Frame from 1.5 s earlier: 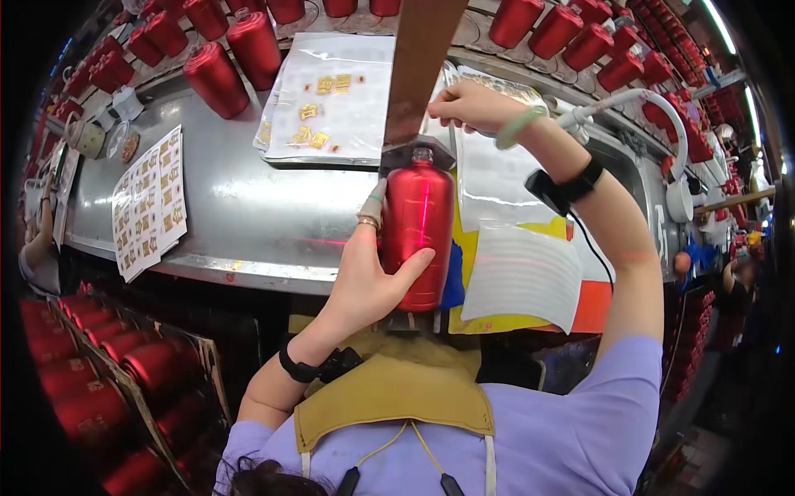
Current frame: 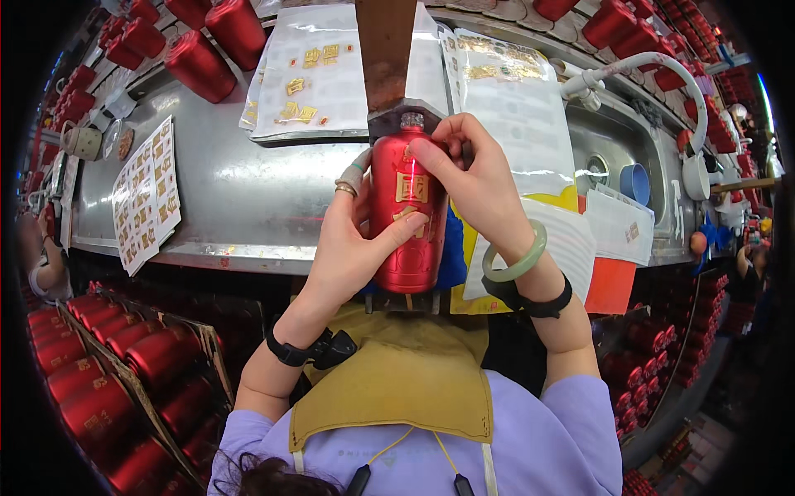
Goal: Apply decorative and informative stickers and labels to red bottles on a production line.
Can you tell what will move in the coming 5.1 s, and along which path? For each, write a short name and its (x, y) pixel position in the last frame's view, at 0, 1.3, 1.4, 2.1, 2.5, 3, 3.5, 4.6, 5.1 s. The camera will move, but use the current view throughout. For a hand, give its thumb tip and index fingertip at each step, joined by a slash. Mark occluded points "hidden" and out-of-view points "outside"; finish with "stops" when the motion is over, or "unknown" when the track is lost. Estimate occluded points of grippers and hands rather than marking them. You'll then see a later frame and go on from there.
dark green squeegee card: (455, 148) (454, 141) (454, 141) (474, 124) (418, 138) (440, 94) (469, 208) (457, 194) (503, 180)
left hand: (421, 216)/(379, 152) (419, 220)/(377, 155) (419, 220)/(377, 155) (410, 193)/(376, 142) (414, 193)/(376, 142) (400, 187)/(376, 143) (414, 219)/(375, 150) (401, 217)/(377, 159) (421, 274)/(425, 212)
right hand: (414, 150)/(434, 144) (411, 144)/(424, 136) (411, 143)/(424, 136) (483, 126)/(472, 95) (427, 135)/(410, 118) (454, 89)/(435, 75) (423, 224)/(442, 164) (457, 198)/(473, 156) (505, 187)/(519, 160)

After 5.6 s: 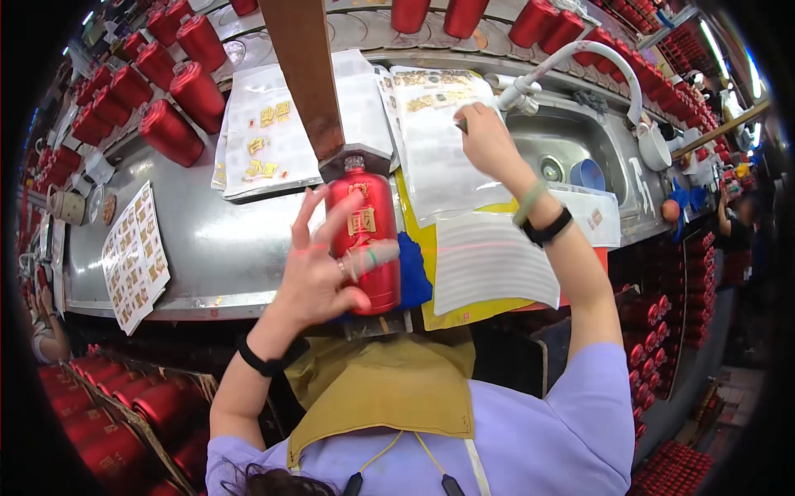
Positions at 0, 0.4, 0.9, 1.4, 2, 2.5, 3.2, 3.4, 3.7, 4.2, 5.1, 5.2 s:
dark green squeegee card: (462, 124) (481, 152) (474, 170) (454, 223) (439, 261) stops
gold band decal with green seal: (437, 100) (457, 134) (502, 143) (372, 261) (373, 272) stops
left hand: (383, 311)/(387, 248) (306, 286)/(306, 209) (257, 275)/(266, 203) (314, 239)/(361, 222) (342, 271)/(332, 242) stops
right hand: (462, 126)/(459, 121) (482, 159)/(483, 154) (518, 152)/(530, 154) (397, 247)/(417, 246) (403, 265)/(415, 266) stops

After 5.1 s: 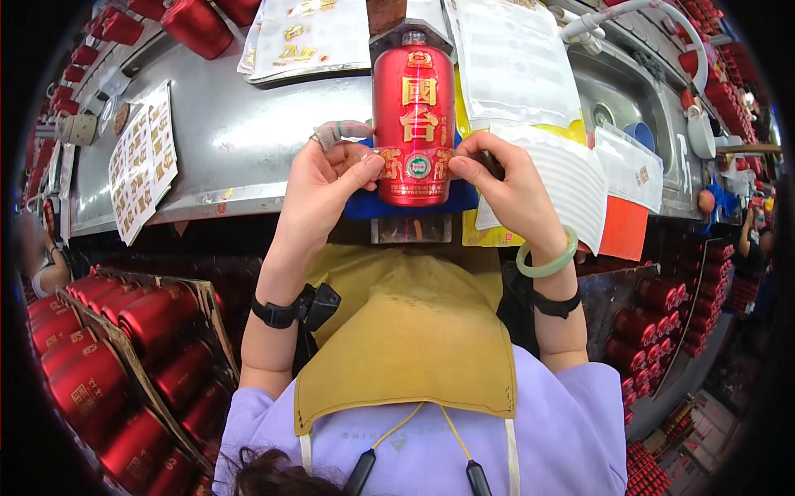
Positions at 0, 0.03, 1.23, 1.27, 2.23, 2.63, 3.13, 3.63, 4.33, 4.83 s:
gold Chinese character decal: (419, 104) (419, 104) (419, 104) (419, 104) (386, 102) (383, 101) (420, 102) (456, 106) hidden hidden
dark green squeegee card: (491, 162) (491, 162) (496, 160) (497, 158) (478, 153) (494, 157) (463, 166) (493, 159) (451, 178) (463, 116)
gold band decal with green seal: (417, 166) (418, 166) (421, 168) (421, 170) (408, 166) (406, 165) (395, 165) (421, 164) (417, 162) (431, 165)
left hand: (377, 158)/(369, 130) (377, 158)/(368, 130) (370, 159)/(362, 131) (369, 159)/(360, 131) (421, 197)/(381, 124) (409, 193)/(373, 121) (408, 188)/(371, 117) (417, 195)/(381, 110) (408, 187)/(376, 104) (405, 195)/(409, 142)

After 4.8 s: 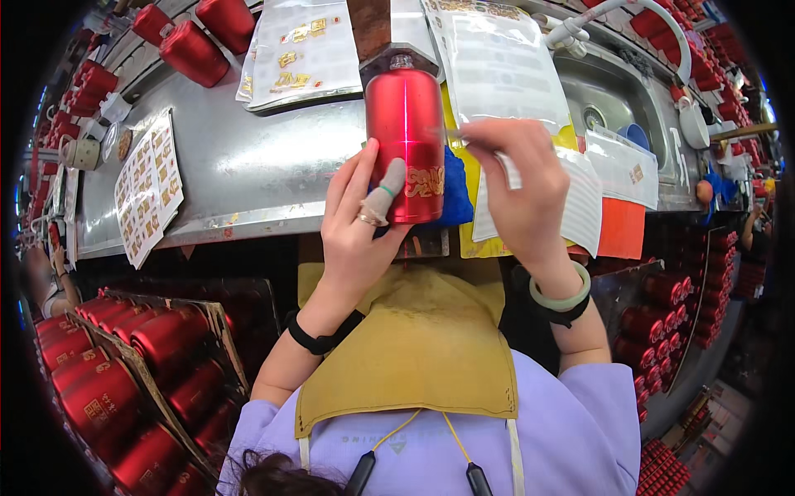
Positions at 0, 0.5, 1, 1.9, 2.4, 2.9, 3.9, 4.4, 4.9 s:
gold Chinese character decal: hidden hidden (415, 113) (405, 125) (407, 124) (378, 127) (400, 128) (412, 128) (404, 125)
dark green squeegee card: (450, 134) (389, 206) (404, 131) (486, 140) (393, 200) (420, 143) (413, 204) (417, 63) (536, 157)
gold band decal with green seal: (425, 182) (397, 175) (416, 184) (407, 184) (381, 182) (384, 187) (391, 182) (415, 186) (408, 182)
left hand: (402, 212)/(401, 162) (409, 213)/(358, 153) (405, 211)/(361, 147) (378, 186)/(356, 140) (414, 221)/(357, 150) (400, 211)/(352, 147) (403, 206)/(362, 140) (415, 210)/(353, 136) (406, 208)/(361, 144)
right hand: (478, 158)/(463, 138) (419, 187)/(406, 181) (426, 173)/(418, 166) (477, 138)/(494, 124) (411, 189)/(410, 176) (437, 170)/(428, 162) (435, 217)/(430, 213) (413, 98)/(420, 84) (500, 165)/(528, 156)

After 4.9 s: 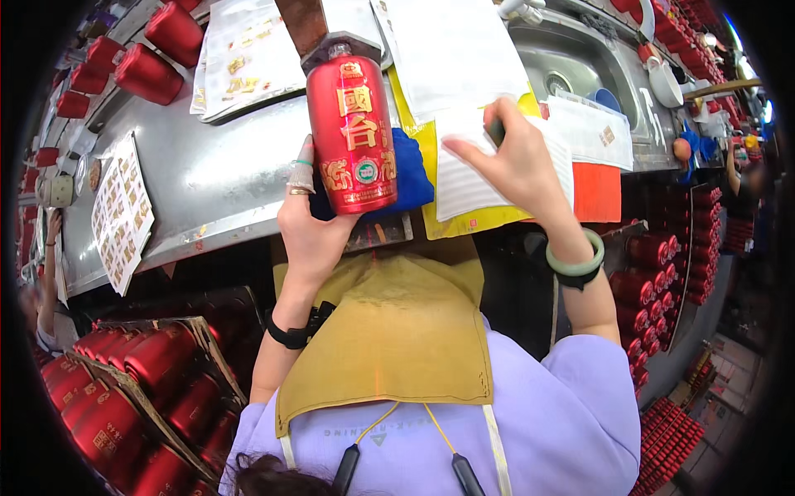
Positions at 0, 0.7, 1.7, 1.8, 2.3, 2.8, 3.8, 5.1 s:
red bottle: (352, 131) (352, 132) (329, 130) (333, 125) (339, 130) (352, 129) stops
gold Chinese character decal: (356, 113) (369, 111) (329, 111) (335, 105) (353, 111) (380, 108) hidden hidden
dark green squeegee card: (496, 129) (452, 224) hidden hidden (564, 141) (546, 139) (490, 135) (443, 199)
gold band decal with green seal: (365, 170) (375, 168) (332, 162) (334, 157) (356, 163) (359, 163) (369, 164) (366, 164)
translucent white cover sheet: (497, 167) (505, 165) (668, 218) (673, 238) hidden hidden hidden hidden
thin gold strip decal: hidden hidden hidden hidden hidden (494, 115) (451, 122) (382, 199)
left hand: (366, 197)/(313, 138) (361, 196)/(315, 137) (343, 189)/(293, 134) (341, 186)/(298, 130) (351, 198)/(305, 140) (358, 205)/(304, 153) (360, 199)/(321, 142) (356, 198)/(316, 151)
right hand: (458, 142)/(487, 129) (443, 225)/(455, 213) (662, 230)/(669, 227) (669, 246)/(675, 248) (541, 132)/(546, 132) (480, 120)/(493, 112) (459, 131)/(461, 129) (398, 200)/(402, 195)

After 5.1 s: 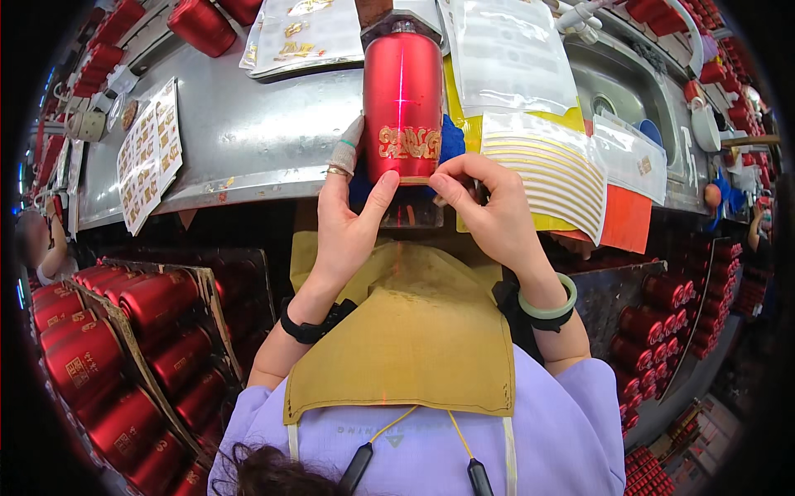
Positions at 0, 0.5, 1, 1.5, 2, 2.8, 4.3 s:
gold Chinese character decal: hidden hidden hidden hidden (426, 88) (428, 88) (378, 91)
dark green squeegee card: (479, 191) (477, 192) (479, 192) (496, 191) stops
gold band decal with green seal: (409, 143) (407, 144) (409, 145) (407, 144) (423, 147) (426, 147) (380, 148)
left hand: (394, 174)/(361, 122) (378, 177)/(354, 125) (385, 181)/(393, 168) (384, 180)/(397, 174) (378, 178)/(374, 159) (401, 182)/(408, 171) (381, 186)/(370, 165)
right hand: (435, 183)/(439, 180) (435, 183)/(438, 179) (435, 183)/(439, 180) (452, 185)/(457, 183) (450, 185)/(455, 185) (461, 186)/(467, 183) (453, 186)/(460, 183)

